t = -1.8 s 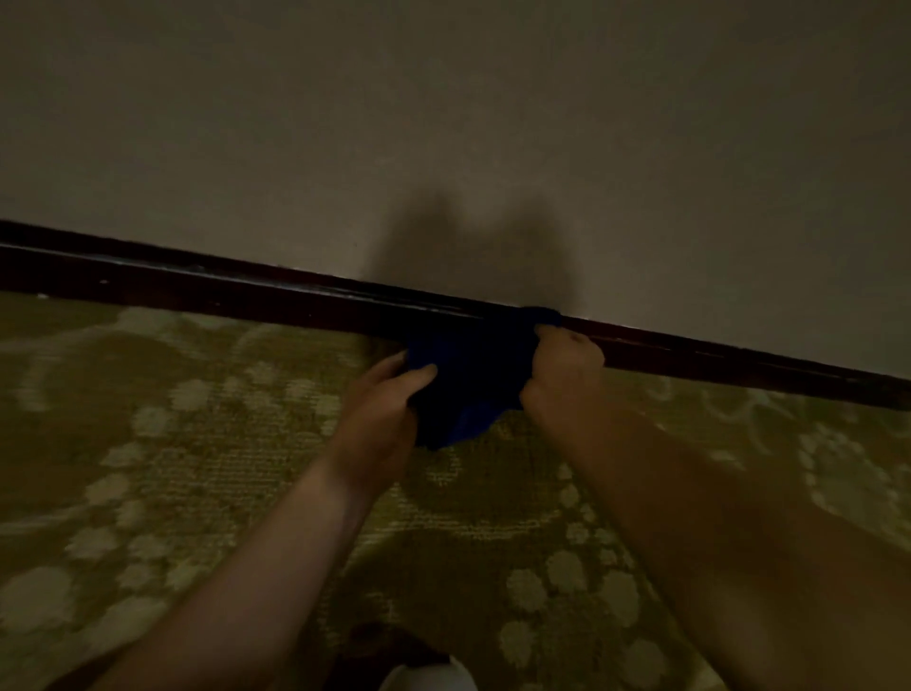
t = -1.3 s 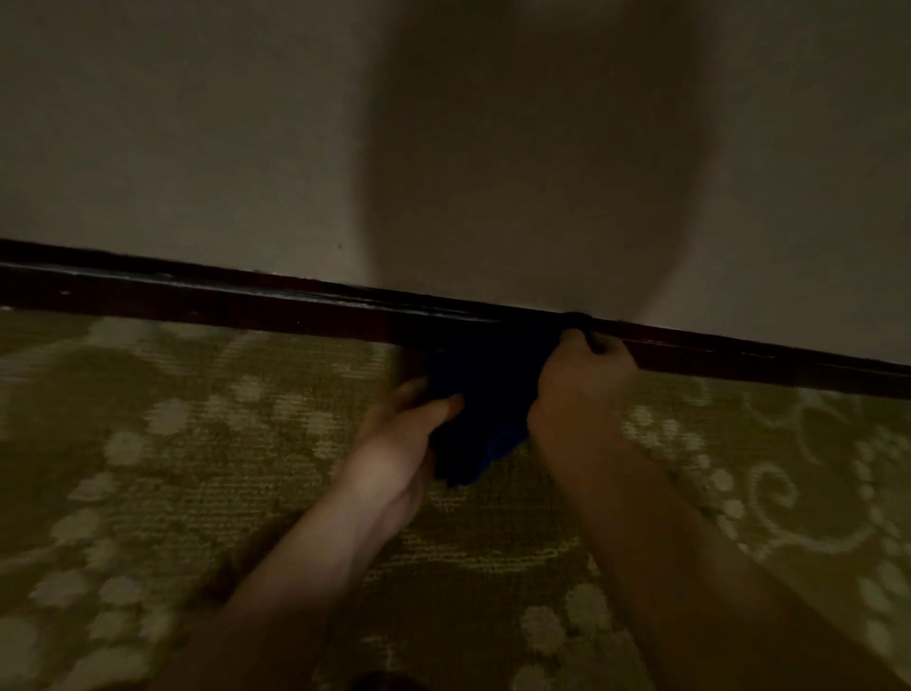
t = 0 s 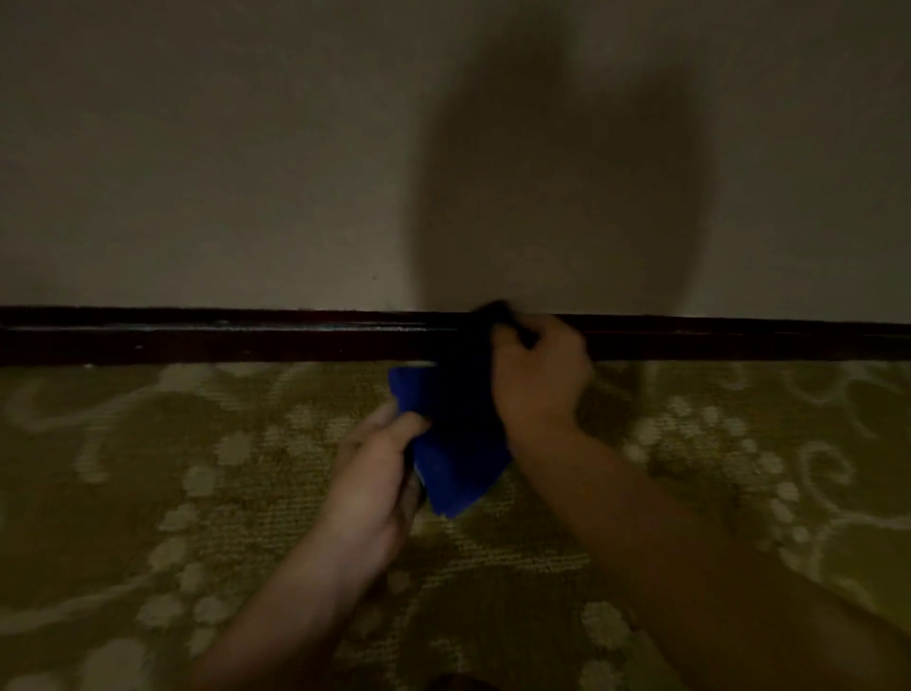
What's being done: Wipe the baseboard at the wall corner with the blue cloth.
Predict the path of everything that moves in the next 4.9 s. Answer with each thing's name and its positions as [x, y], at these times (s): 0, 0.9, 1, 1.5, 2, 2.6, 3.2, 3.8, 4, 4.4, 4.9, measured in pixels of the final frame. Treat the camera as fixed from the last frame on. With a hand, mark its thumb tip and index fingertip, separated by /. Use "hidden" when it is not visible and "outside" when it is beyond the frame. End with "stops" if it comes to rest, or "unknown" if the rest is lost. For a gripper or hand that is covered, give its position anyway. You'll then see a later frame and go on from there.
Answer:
blue cloth: [455, 420] [373, 388] [394, 391] [435, 394] [375, 373] [454, 365] [519, 404] [448, 400] [266, 443] [207, 514] [135, 470]
left hand: [429, 419]/[445, 388] [297, 336]/[302, 312] [349, 330]/[344, 313] [388, 347]/[370, 329] [317, 319]/[342, 337] [433, 338]/[447, 357] [492, 330]/[492, 337] [378, 347]/[368, 332] [180, 427]/[197, 403] [109, 528]/[98, 474] outside
right hand: [505, 318]/[510, 309] [414, 343]/[428, 347] [436, 367]/[449, 369] [473, 381]/[483, 381] [413, 360]/[416, 357] [502, 370]/[501, 374] [555, 394]/[556, 394] [501, 364]/[503, 357] [330, 362]/[340, 349] [255, 434]/[282, 422] [201, 414]/[240, 399]

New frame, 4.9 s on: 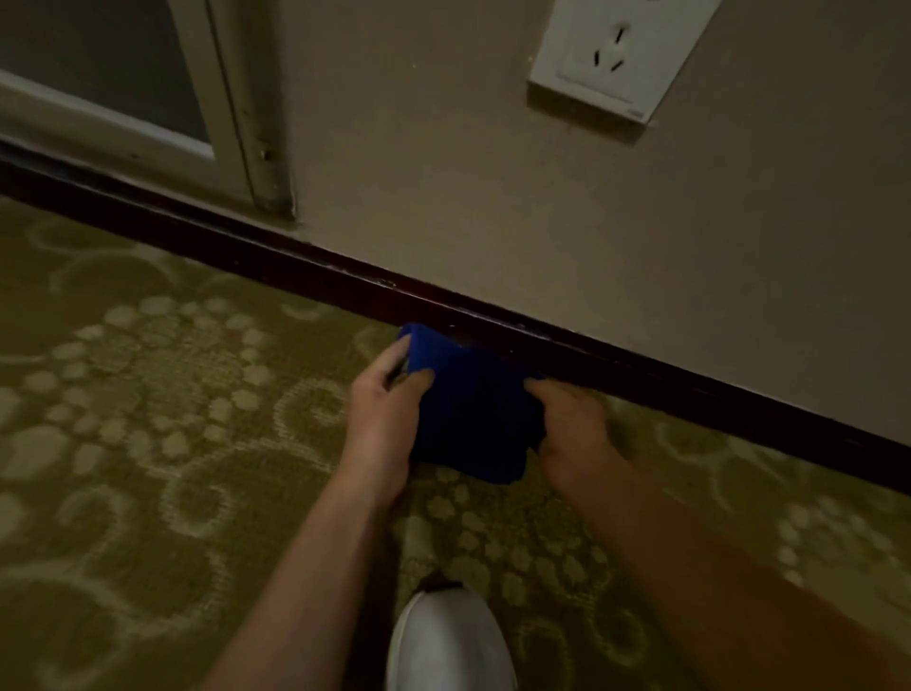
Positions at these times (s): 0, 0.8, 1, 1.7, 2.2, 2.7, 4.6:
blue cloth: [473, 406] [509, 388] [504, 389] [522, 407] [461, 363] [425, 332] [576, 394]
left hand: [428, 368]/[419, 329] [472, 369]/[468, 344] [482, 370]/[489, 351] [500, 382]/[501, 381] [425, 338]/[430, 326] [387, 294]/[394, 278] [561, 356]/[572, 350]
right hand: [518, 383]/[524, 382] [572, 349]/[580, 346] [557, 344]/[567, 339] [583, 357]/[583, 356] [499, 342]/[511, 334] [468, 334]/[474, 330] [614, 385]/[616, 390]

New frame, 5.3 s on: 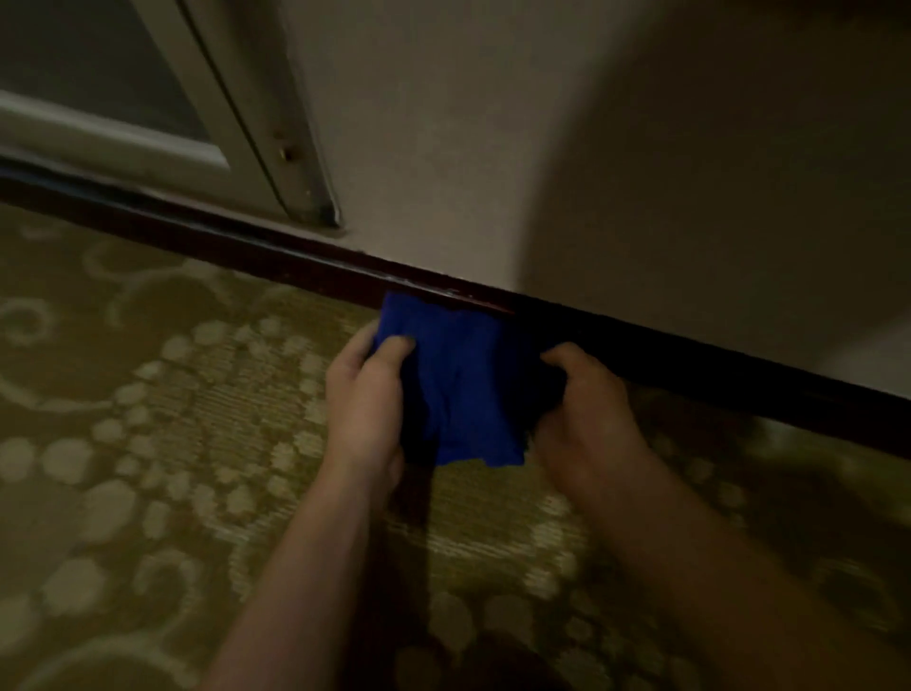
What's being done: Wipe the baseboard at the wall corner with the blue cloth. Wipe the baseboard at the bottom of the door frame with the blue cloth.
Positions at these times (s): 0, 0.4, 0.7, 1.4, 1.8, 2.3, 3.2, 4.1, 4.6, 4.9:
blue cloth: [463, 382] [324, 366] [291, 384] [287, 379] [288, 371] [341, 349] [327, 328] [304, 344] [324, 349] [296, 337]
left hand: [412, 341]/[428, 324] [254, 319]/[271, 292] [239, 336]/[261, 330] [249, 330]/[274, 344] [255, 315]/[278, 341] [301, 324]/[323, 297] [269, 298]/[289, 281] [293, 340]/[314, 320] [316, 345]/[332, 329] [267, 331]/[287, 311]
right hand: [526, 354]/[518, 343] [393, 373]/[382, 360] [357, 372]/[363, 368] [342, 361]/[373, 355] [350, 329]/[367, 323] [412, 296]/[405, 285] [414, 294]/[428, 282] [338, 287]/[352, 258] [349, 300]/[362, 269] [354, 277]/[374, 250]

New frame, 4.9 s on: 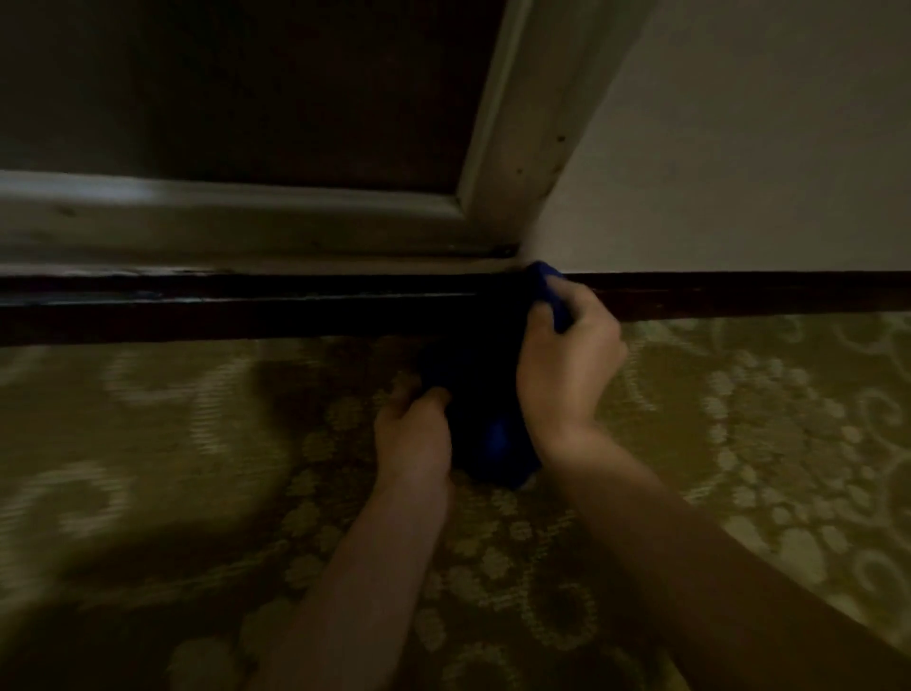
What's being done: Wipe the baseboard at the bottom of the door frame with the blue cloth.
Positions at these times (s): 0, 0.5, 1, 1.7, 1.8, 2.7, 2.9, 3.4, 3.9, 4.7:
blue cloth: [487, 382] [449, 399] [533, 393] [416, 375] [449, 390] [503, 383] [433, 381] [508, 382] [452, 372] [254, 407]
left hand: [447, 388]/[439, 361] [427, 394]/[424, 369] [426, 400]/[420, 374] [364, 319]/[355, 290] [413, 329]/[406, 297] [478, 315]/[481, 279] [375, 306]/[373, 271] [488, 313]/[484, 277] [386, 391]/[396, 360] [155, 358]/[184, 344]
right hand: [550, 303]/[549, 272] [484, 315]/[479, 280] [437, 341]/[416, 310] [454, 362]/[461, 350] [469, 382]/[473, 366] [508, 388]/[491, 372] [467, 375]/[450, 370] [534, 381]/[534, 368] [535, 285]/[542, 271] [334, 358]/[342, 339]

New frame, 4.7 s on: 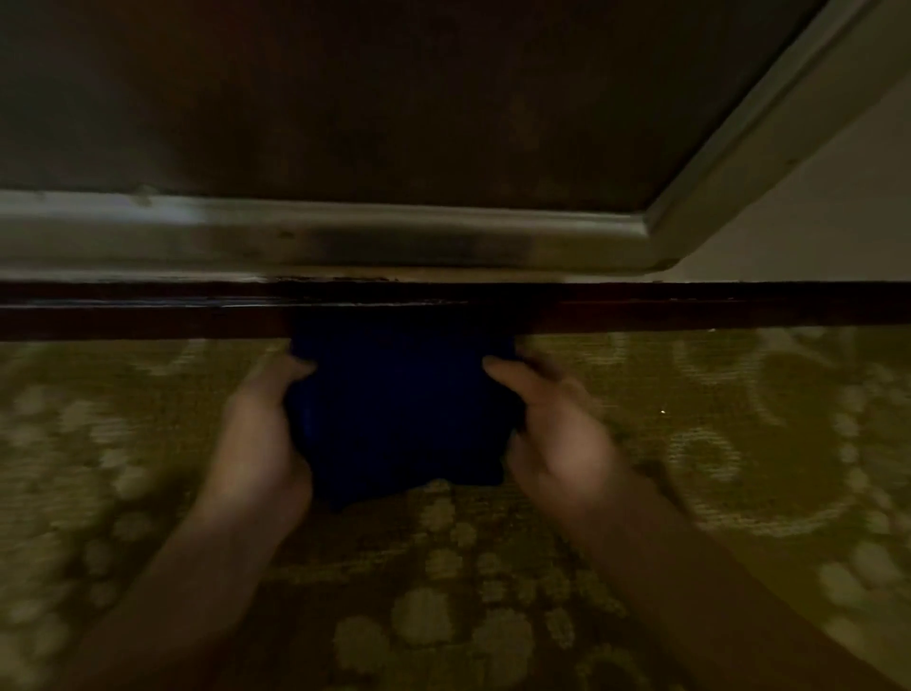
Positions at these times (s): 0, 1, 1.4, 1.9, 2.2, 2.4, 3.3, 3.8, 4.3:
blue cloth: [406, 410] [311, 397] [348, 386] [304, 395] [319, 407] [323, 330] [365, 382] [357, 388] [145, 428]
left hand: [318, 360]/[344, 348] [303, 366]/[327, 366] [307, 363]/[318, 359] [293, 378]/[300, 366] [296, 378]/[285, 381] [292, 378]/[290, 372] [276, 381]/[311, 364] [266, 392]/[282, 364] [88, 401]/[100, 382]
right hand: [481, 366]/[480, 345] [342, 330]/[347, 300] [422, 314]/[432, 292] [343, 331]/[371, 291] [363, 325]/[371, 284] [292, 341]/[289, 292] [213, 376]/[186, 343] [213, 321]/[197, 287] [159, 319]/[153, 281]

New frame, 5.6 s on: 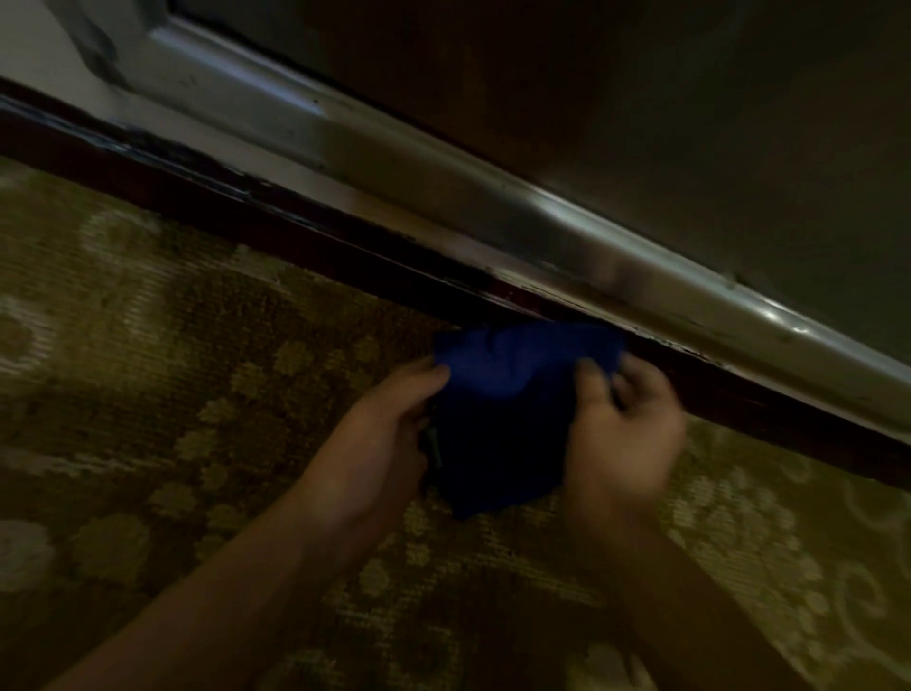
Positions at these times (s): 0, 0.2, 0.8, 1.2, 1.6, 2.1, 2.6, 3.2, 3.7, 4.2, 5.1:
blue cloth: [512, 406] [518, 411] [438, 396] [422, 401] [378, 381] [453, 383] [499, 386] [390, 356] [274, 332] [143, 305] outside
left hand: [447, 370]/[478, 352] [471, 374]/[498, 355] [432, 372]/[465, 345] [420, 374]/[429, 348] [297, 314]/[289, 273] [427, 295]/[441, 251] [468, 302]/[474, 261] [326, 325]/[332, 299] [230, 318]/[250, 288] outside outside
right hand: [580, 358]/[600, 346] [580, 341]/[602, 329] [459, 295]/[459, 273] [442, 308]/[443, 278] [460, 376]/[461, 363] [476, 379]/[483, 369] [537, 364]/[517, 356] [451, 328]/[480, 277] [311, 244]/[312, 182] [242, 273]/[248, 232] [26, 262]/[135, 233]

